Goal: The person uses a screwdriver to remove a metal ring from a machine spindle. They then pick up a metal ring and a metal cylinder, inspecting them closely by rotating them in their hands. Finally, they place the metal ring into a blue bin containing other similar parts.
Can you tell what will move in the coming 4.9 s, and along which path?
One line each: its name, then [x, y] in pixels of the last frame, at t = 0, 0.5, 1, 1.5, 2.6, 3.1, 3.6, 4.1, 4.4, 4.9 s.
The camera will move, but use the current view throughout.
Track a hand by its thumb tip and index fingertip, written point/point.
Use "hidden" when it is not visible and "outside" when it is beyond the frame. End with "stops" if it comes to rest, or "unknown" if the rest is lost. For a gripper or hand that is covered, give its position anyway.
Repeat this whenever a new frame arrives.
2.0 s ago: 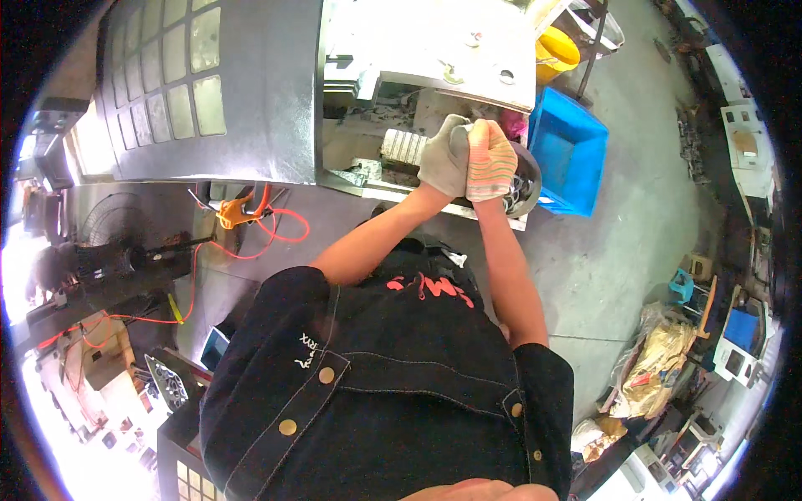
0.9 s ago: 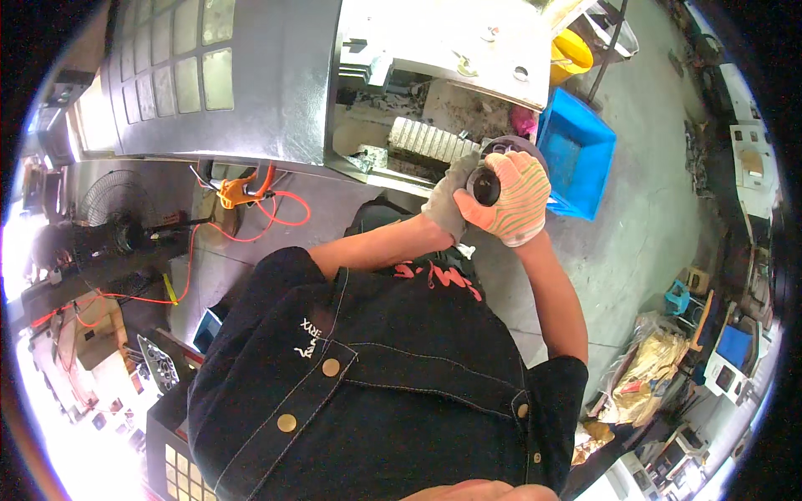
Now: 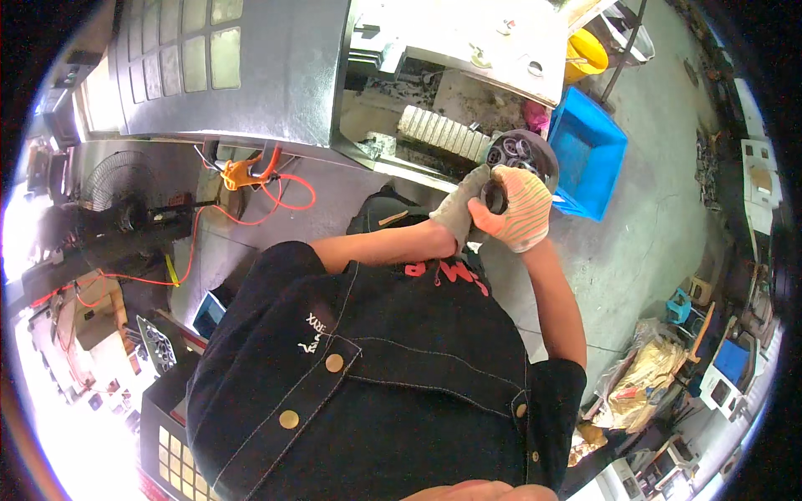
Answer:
short metal cylinder: [493, 197] [484, 210] [482, 205] [475, 188] [526, 153] [502, 132] [503, 155] [499, 159] [501, 154] [491, 133]
thin dark metal ring: [496, 198] [488, 211] [485, 206] [477, 189] hidden hidden hidden hidden hidden hidden
left hand: [481, 168]/[505, 180] [482, 179]/[501, 202] [470, 178]/[492, 194] [462, 157]/[488, 165] [536, 146]/[520, 141] [512, 130]/[504, 112] [506, 157]/[511, 130] [507, 157]/[496, 146] [508, 145]/[497, 137] [497, 123]/[484, 116]
right hand: [471, 202]/[497, 173] [472, 227]/[487, 190] [469, 217]/[482, 184] [458, 197]/[478, 164] [545, 136]/[519, 130] [537, 121]/[507, 115] [524, 123]/[502, 119] [514, 139]/[499, 136] [518, 139]/[500, 133] [508, 118]/[490, 119]

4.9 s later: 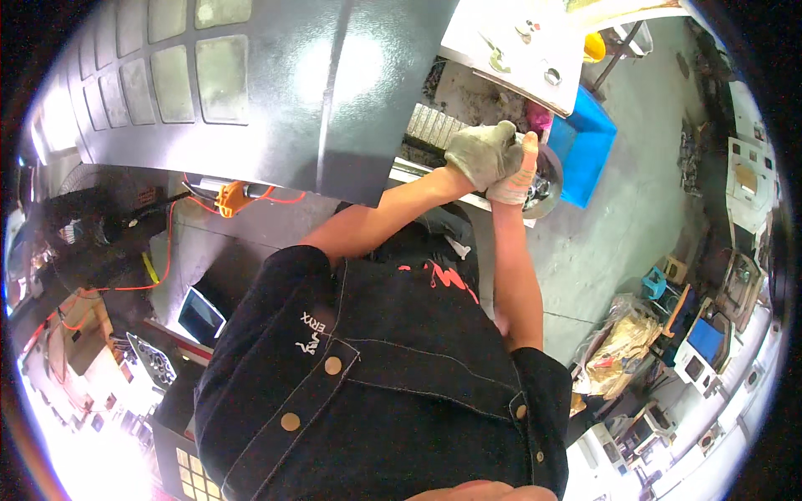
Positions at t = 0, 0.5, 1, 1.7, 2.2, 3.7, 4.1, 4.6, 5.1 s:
short metal cylinder: [513, 155] [549, 161] [568, 158] [548, 165] [480, 166] [501, 121] [517, 98] [520, 102] [522, 107]
thin dark metal ring: hidden [556, 161] [557, 166] [559, 172] [497, 177] hidden hidden hidden hidden
silver metal ring: [551, 76] [551, 76] [551, 76] [551, 76] [551, 76] hidden [566, 108] [558, 108] [565, 112]
left hand: [523, 150]/[509, 139] [554, 174]/[556, 143] [571, 161]/[563, 150] [557, 180]/[549, 151] [471, 146]/[483, 165] [490, 101]/[501, 118] [508, 84]/[516, 97] [514, 89]/[516, 94] [517, 96]/[522, 103]
right hand: [530, 140]/[509, 137] [564, 132]/[541, 129] [585, 138]/[560, 131] [572, 158]/[548, 167] [496, 191]/[500, 183] [542, 68]/[546, 53] [561, 117]/[554, 105] [553, 116]/[550, 104] [557, 124]/[557, 114]

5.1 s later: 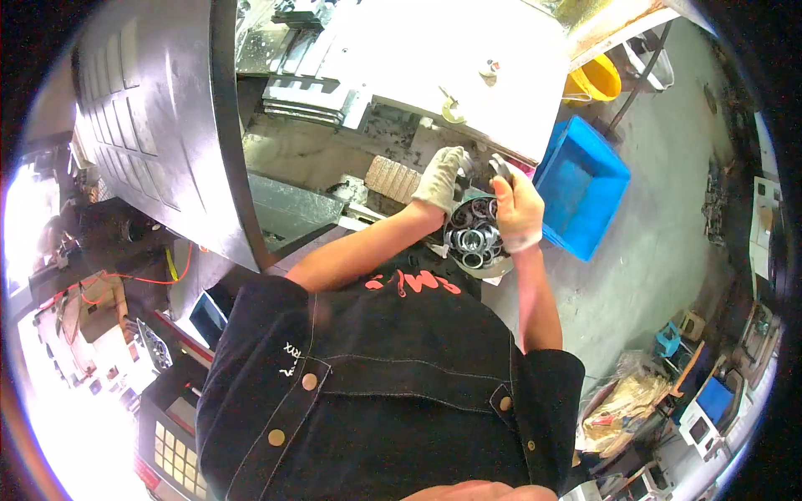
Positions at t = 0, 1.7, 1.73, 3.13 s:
short metal cylinder: [464, 163] [454, 181] [455, 182] [468, 219]
silver metal ring: [500, 168] [505, 181] [508, 187] hidden
left hand: [457, 152]/[465, 159] [451, 161]/[457, 158] [451, 159]/[458, 156] [472, 232]/[473, 196]
right hand: [493, 181]/[499, 169] [493, 188]/[505, 173] [491, 193]/[504, 177] [487, 192]/[460, 191]

